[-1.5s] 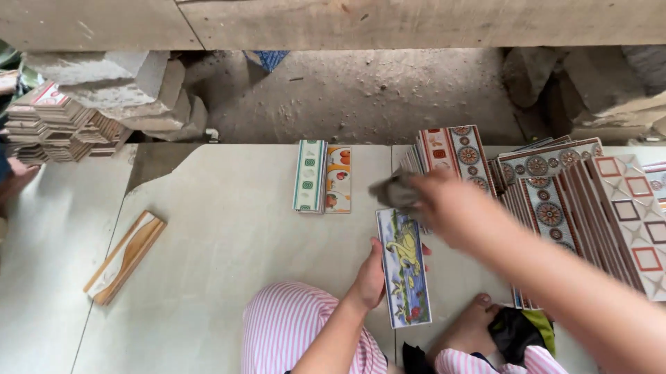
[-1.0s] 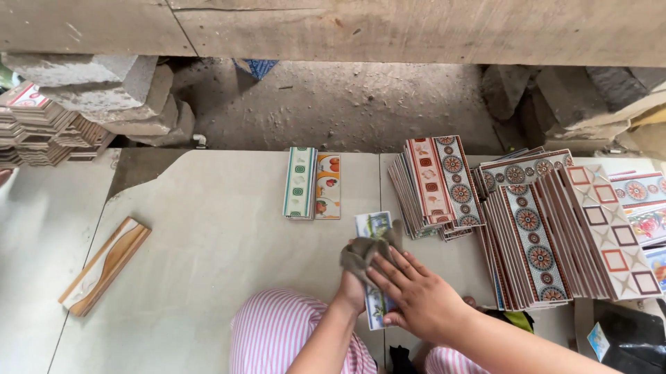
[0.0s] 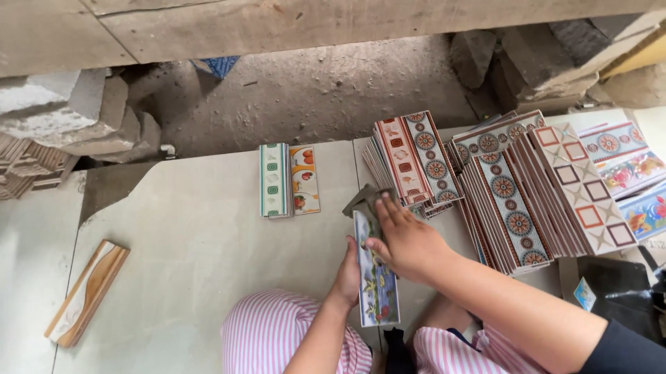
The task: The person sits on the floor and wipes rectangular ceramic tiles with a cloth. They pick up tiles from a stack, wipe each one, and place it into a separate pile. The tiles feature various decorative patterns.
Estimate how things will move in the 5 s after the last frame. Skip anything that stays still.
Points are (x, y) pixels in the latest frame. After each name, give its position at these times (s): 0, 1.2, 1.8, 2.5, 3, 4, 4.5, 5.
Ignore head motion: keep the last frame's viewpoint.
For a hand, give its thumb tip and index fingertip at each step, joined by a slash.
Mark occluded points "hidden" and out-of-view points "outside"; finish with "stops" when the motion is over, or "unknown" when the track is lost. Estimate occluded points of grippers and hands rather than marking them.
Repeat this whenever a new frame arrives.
gray-brown cloth: (368, 205) (357, 264) (360, 249) (364, 240) (359, 234) (346, 257) (399, 209) (389, 234)
blue tile with yellow swans: (376, 268) (345, 242) (362, 253) (372, 263) (364, 258) (333, 239) (372, 252) (375, 292)
left hand: (349, 236)/(384, 233) (312, 228)/(345, 218) (337, 234)/(367, 230) (347, 233)/(375, 235) (343, 225)/(371, 225) (307, 234)/(331, 218) (346, 229)/(382, 229) (376, 245)/(397, 251)
right hand: (366, 241)/(379, 200) (367, 328)/(350, 286) (360, 317)/(353, 259) (376, 276)/(362, 248) (368, 271)/(364, 254) (380, 275)/(355, 248) (404, 196)/(411, 199) (372, 255)/(367, 261)

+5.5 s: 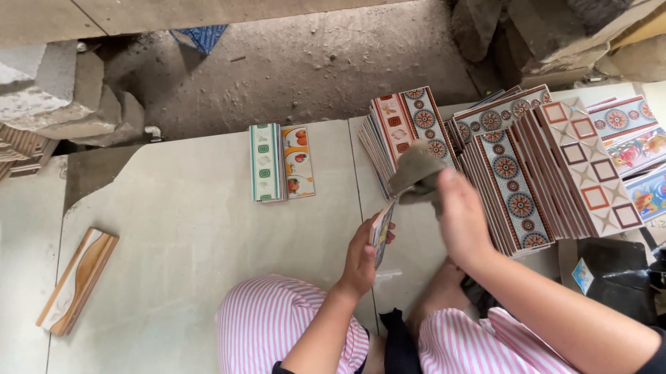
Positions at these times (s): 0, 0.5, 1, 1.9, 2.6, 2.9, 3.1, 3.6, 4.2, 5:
gray-brown cloth: (418, 175) (401, 182) (373, 241) (301, 254) (292, 213) (293, 207) (293, 207) (295, 209) (293, 207) (294, 215)
blue tile with yellow swans: (382, 231) (378, 250) (357, 249) (269, 198) (260, 161) (260, 160) (261, 161) (263, 159) stops
left hand: (366, 247)/(385, 213) (353, 222)/(392, 224) (317, 217)/(359, 230) (235, 185)/(246, 183) (259, 191)/(246, 177) (257, 187)/(247, 172) (258, 188)/(250, 174) (256, 187)/(250, 172) (260, 185)/(249, 169) (258, 182)/(250, 171)
right hand: (445, 172)/(425, 169) (409, 187)/(399, 190) (372, 299)/(353, 276) (279, 224)/(285, 229) (268, 177)/(287, 170) (264, 175)/(276, 157) (265, 173)/(275, 155) (265, 174)/(277, 157) (264, 170)/(283, 154) (260, 181)/(280, 175)

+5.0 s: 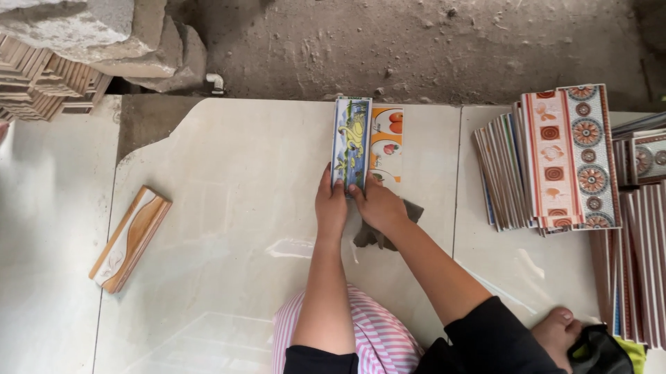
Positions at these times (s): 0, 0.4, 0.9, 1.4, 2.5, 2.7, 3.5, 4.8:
gray-brown cloth: (382, 231) (485, 245) (597, 272) (589, 257) (504, 329) (487, 328) (593, 284) (648, 278)
red-bordered seashell tile: (553, 159) (553, 159) (553, 159) (587, 165) (500, 258) (503, 258) (524, 325) (565, 347)
left hand: (342, 179)/(331, 161) (391, 200)/(367, 165) (496, 282)/(490, 243) (503, 281)/(496, 241) (485, 285)/(511, 294) (494, 289)/(526, 298) (516, 305)/(552, 317) (554, 341)/(604, 358)
right hand: (349, 184)/(368, 173) (468, 209)/(469, 186) (578, 230)/(571, 183) (580, 214)/(654, 170) outside/(484, 365) outside/(490, 357) (545, 354)/(556, 311) (589, 292)/(619, 288)

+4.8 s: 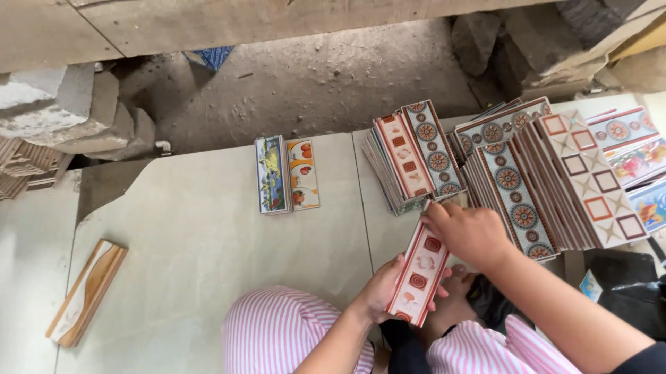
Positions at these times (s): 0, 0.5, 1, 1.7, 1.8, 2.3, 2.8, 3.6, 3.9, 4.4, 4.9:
gray-brown cloth: (450, 202) (440, 200) (416, 269) (424, 254) (410, 263) (436, 254) (459, 247) (364, 248) (344, 243) (328, 223) (326, 234)
red-bordered seashell tile: (421, 265) (425, 263) (388, 234) (395, 242) (392, 241) (415, 253) (429, 267) (316, 194) (313, 189) (302, 171) (299, 173)
left hand: (401, 255)/(444, 264) (402, 256)/(445, 265) (368, 235)/(398, 223) (376, 244)/(414, 240) (372, 242)/(410, 237) (393, 253)/(418, 251) (409, 259)/(437, 259) (315, 196)/(308, 186) (312, 187)/(305, 182) (306, 200)/(306, 216) (307, 202)/(304, 214)
right hand: (423, 221)/(439, 213) (435, 205)/(457, 205) (384, 305)/(397, 292) (389, 290)/(401, 284) (388, 298)/(399, 288) (421, 232)/(432, 234) (452, 209)/(472, 204) (335, 220)/(339, 228) (324, 221)/(326, 225) (306, 200)/(315, 201) (316, 208)/(322, 206)

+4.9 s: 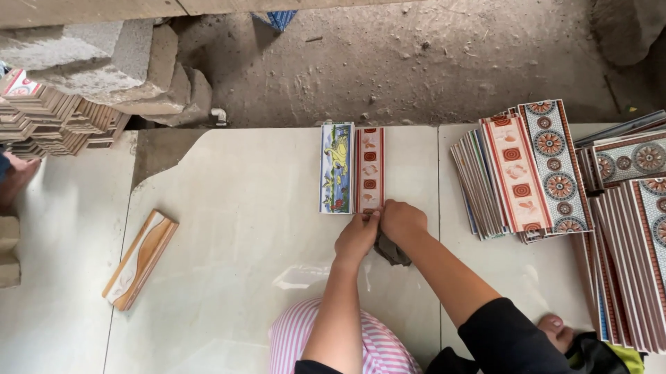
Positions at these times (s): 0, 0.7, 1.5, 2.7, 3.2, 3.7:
gray-brown cloth: (391, 249) (515, 243) (535, 325) (541, 336) (549, 355) (549, 318)
red-bordered seashell tile: (517, 175) (519, 169) (494, 278) (511, 318) (511, 324) (511, 330)
left hand: (376, 212)/(367, 220) (457, 266)/(453, 261) (472, 277)/(510, 257) (486, 310)/(534, 320) (488, 311)/(538, 319) (491, 315)/(535, 324)
right hand: (384, 217)/(389, 213) (510, 214)/(550, 218) (502, 362)/(550, 352) (530, 300)/(537, 284) (538, 291)/(561, 286) (543, 330)/(544, 328)

